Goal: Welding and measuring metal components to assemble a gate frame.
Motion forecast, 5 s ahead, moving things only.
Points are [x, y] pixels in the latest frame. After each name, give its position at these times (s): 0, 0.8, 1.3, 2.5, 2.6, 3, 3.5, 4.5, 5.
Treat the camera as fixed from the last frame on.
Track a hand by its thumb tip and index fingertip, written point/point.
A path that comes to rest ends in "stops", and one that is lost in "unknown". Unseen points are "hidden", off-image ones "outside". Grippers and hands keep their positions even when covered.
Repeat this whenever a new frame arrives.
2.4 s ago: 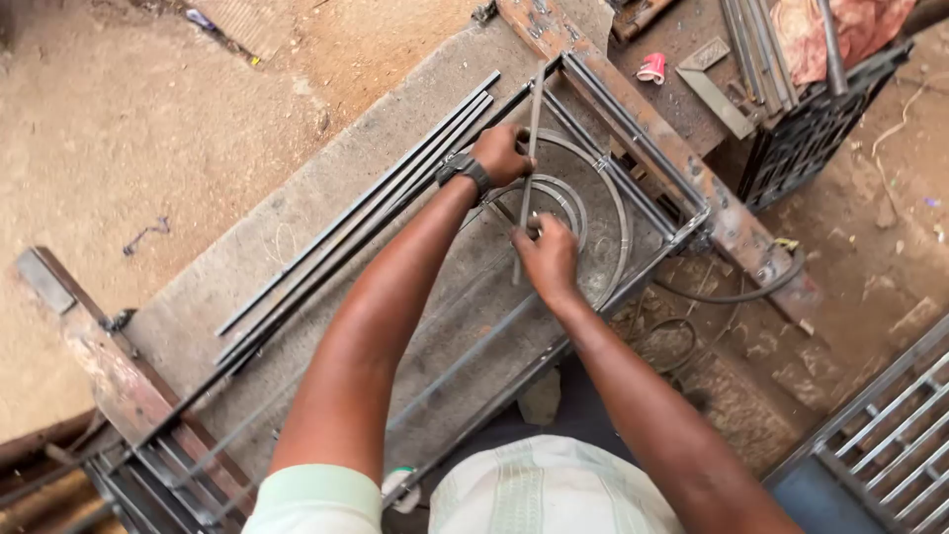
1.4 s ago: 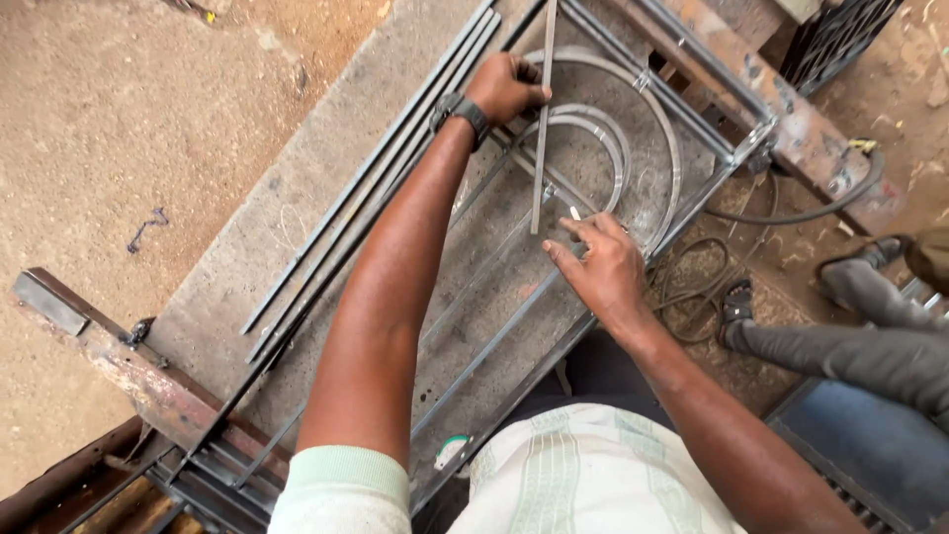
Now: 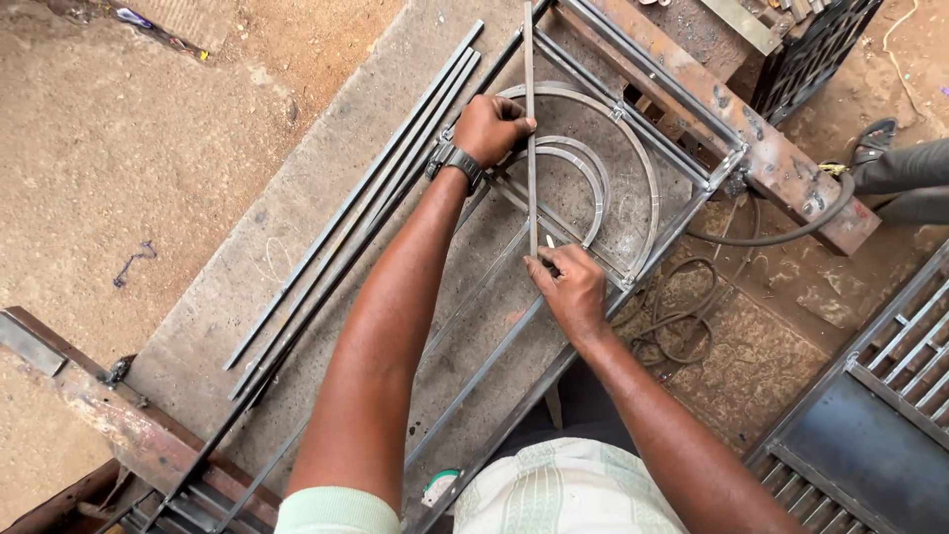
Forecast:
white chalk stick: [550, 242] [552, 242] [582, 118] hidden hidden [554, 102] [542, 149] hidden hidden
left hand: [532, 124]/[528, 124] [531, 125]/[528, 126] [531, 130]/[525, 131] [526, 119]/[511, 127] stops
right hand: [527, 264]/[540, 251] [530, 265]/[543, 253] [580, 129]/[585, 100] [523, 101]/[535, 94] [524, 101]/[533, 97] [562, 102]/[559, 97] [536, 161]/[541, 153] [526, 199]/[532, 197] [527, 168]/[534, 165]

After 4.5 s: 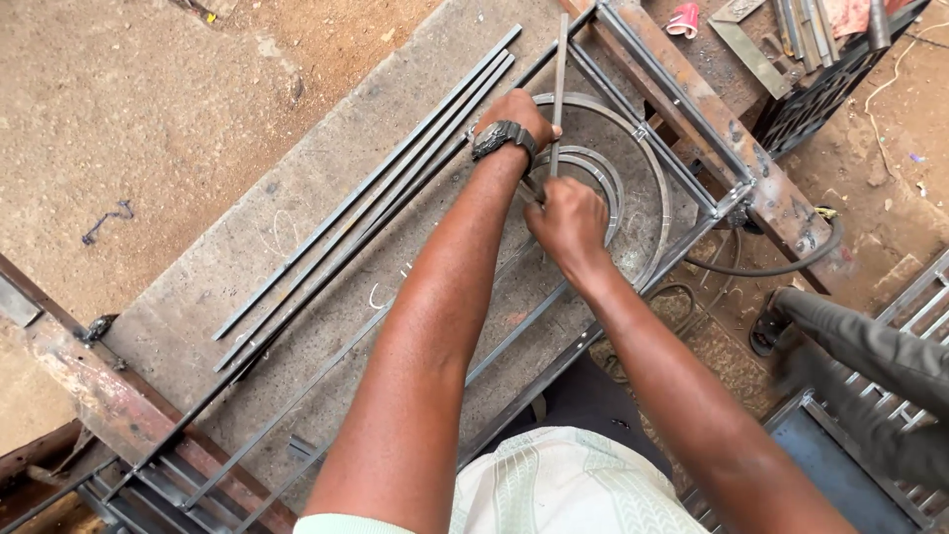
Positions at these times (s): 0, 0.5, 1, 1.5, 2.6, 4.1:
long flat metal bar: [558, 136] [556, 135] [568, 140] [571, 141] [571, 136] [506, 70]
white chalk stick: hidden hidden [561, 89] hidden hidden [628, 185]
left hand: [559, 130]/[527, 119] [562, 133]/[531, 124] [566, 123]/[530, 110] [546, 110]/[531, 114] [570, 128]/[532, 121] [543, 96]/[530, 105]
right hand: [539, 203]/[546, 201] [543, 171]/[551, 169] [565, 90]/[569, 80] [555, 87]/[564, 85] [558, 75]/[574, 68] [600, 203]/[598, 179]

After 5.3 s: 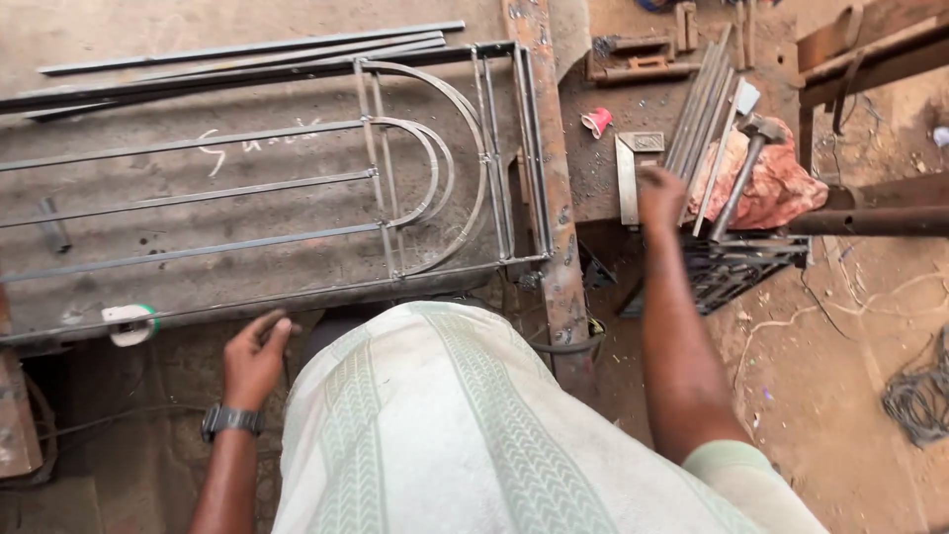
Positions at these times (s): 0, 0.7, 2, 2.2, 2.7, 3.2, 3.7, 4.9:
white and green tape measure: [129, 323] [129, 323] [156, 375] [219, 366] [396, 355] [571, 214] [478, 273] [478, 273]
short metal bar piece: [49, 227] [49, 227] [49, 227] [49, 227] [49, 227] [21, 220] hidden [478, 184]
left hand: [286, 323]/[284, 312] [272, 391]/[265, 390] [233, 374]/[221, 321] [119, 248]/[120, 246] [83, 214]/[73, 215] [32, 233]/[10, 237] [17, 226]/[13, 221] [462, 178]/[467, 174]
right hand: [648, 177]/[646, 167] [575, 165]/[583, 152] [262, 338]/[276, 306] [303, 336]/[323, 307] [432, 339]/[455, 325] [592, 199]/[618, 194] [583, 317]/[603, 339] [370, 515]/[415, 512]

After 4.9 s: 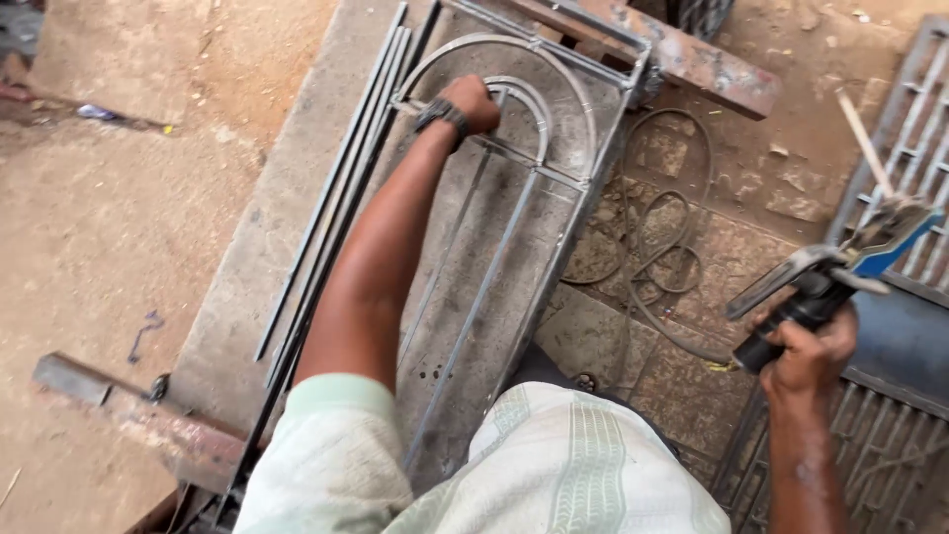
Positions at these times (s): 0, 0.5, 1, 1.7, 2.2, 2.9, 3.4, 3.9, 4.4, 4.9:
short metal bar piece: [500, 102] [357, 126] hidden hidden [545, 318] [555, 270] [559, 240] [555, 290] [537, 301] [535, 306]
blue and black welding electrode holder: [838, 282] outside outside outside [661, 57] [490, 65] [484, 30] [496, 41] [500, 52] [508, 63]
left hand: [485, 114]/[481, 110] [360, 143]/[356, 140] [287, 321]/[270, 324] [578, 322]/[567, 327] [505, 274]/[498, 280] [507, 272]/[507, 273] [508, 252]/[511, 253] [510, 293]/[508, 302] [495, 304]/[501, 300] [491, 306]/[491, 314]
right hand: [785, 323]/[805, 283] [947, 189]/outside [944, 28]/outside unknown

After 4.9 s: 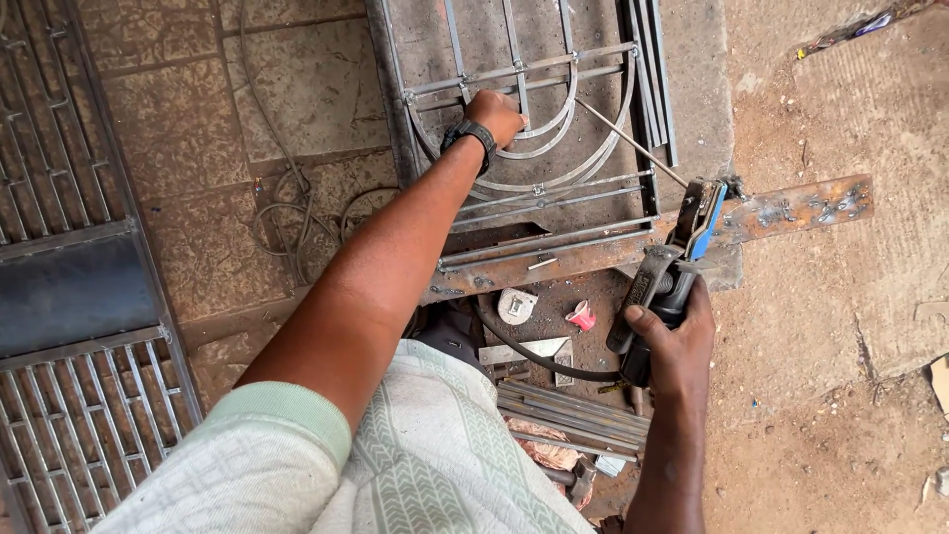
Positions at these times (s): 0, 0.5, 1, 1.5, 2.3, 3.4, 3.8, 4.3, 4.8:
blue and black welding electrode holder: [672, 277] [638, 218] [585, 203] [581, 204] [581, 206] [584, 206] [583, 206] [612, 223] [579, 201]
left hand: [525, 118]/[518, 114] [523, 121]/[514, 118] [522, 122]/[514, 120] [519, 126]/[514, 134] [524, 124]/[517, 122] [524, 124]/[518, 123] [523, 124]/[518, 121] [522, 123]/[514, 122] [516, 120]/[509, 129]
right hand: [629, 310]/[663, 269] [582, 256]/[643, 207] [531, 256]/[592, 208] [526, 257]/[588, 206] [526, 262]/[584, 210] [528, 259]/[591, 206] [526, 261]/[589, 208] [588, 233]/[610, 215] [528, 253]/[583, 203]

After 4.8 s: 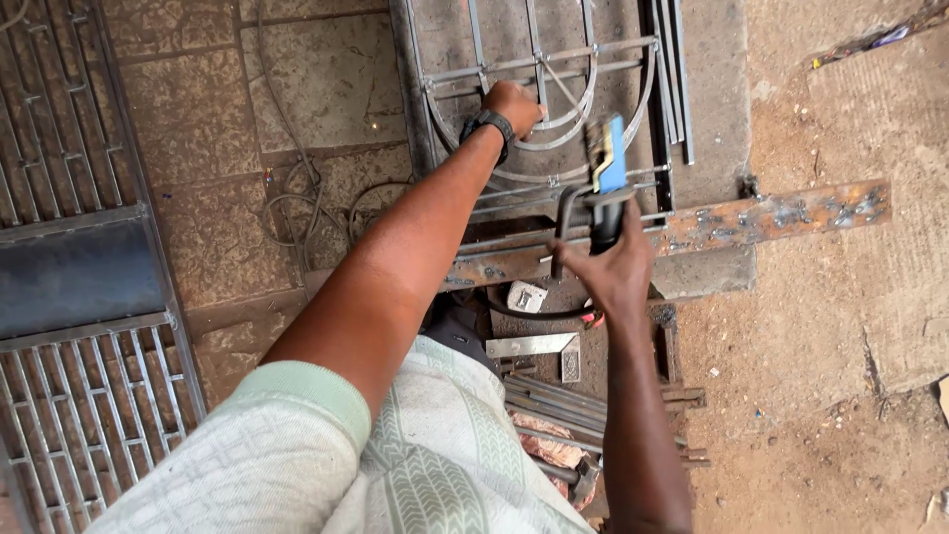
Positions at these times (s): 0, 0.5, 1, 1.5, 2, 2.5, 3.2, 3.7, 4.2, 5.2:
short metal bar piece: [543, 92] [541, 90] [541, 87] [538, 85] [537, 92] [538, 96] [539, 100] [535, 108] [534, 111] [544, 103]
blue and black welding electrode holder: [605, 196] [593, 193] [626, 201] [585, 193] [584, 201] [581, 203] [590, 202] [587, 205] [585, 204] [595, 200]
left hand: [544, 109]/[536, 118] [543, 102]/[536, 110] [542, 101]/[536, 108] [539, 99]/[530, 108] [538, 108]/[534, 106] [536, 105]/[533, 90] [532, 119]/[523, 124] [539, 112]/[531, 116] [537, 111]/[525, 114] [542, 117]/[541, 120]
right hand: [549, 246]/[609, 198] [540, 244]/[611, 191] [586, 228]/[611, 196] [522, 246]/[603, 190] [523, 251]/[593, 196] [523, 254]/[588, 203] [528, 252]/[601, 200] [532, 254]/[593, 205] [529, 255]/[594, 206] [538, 250]/[602, 201]

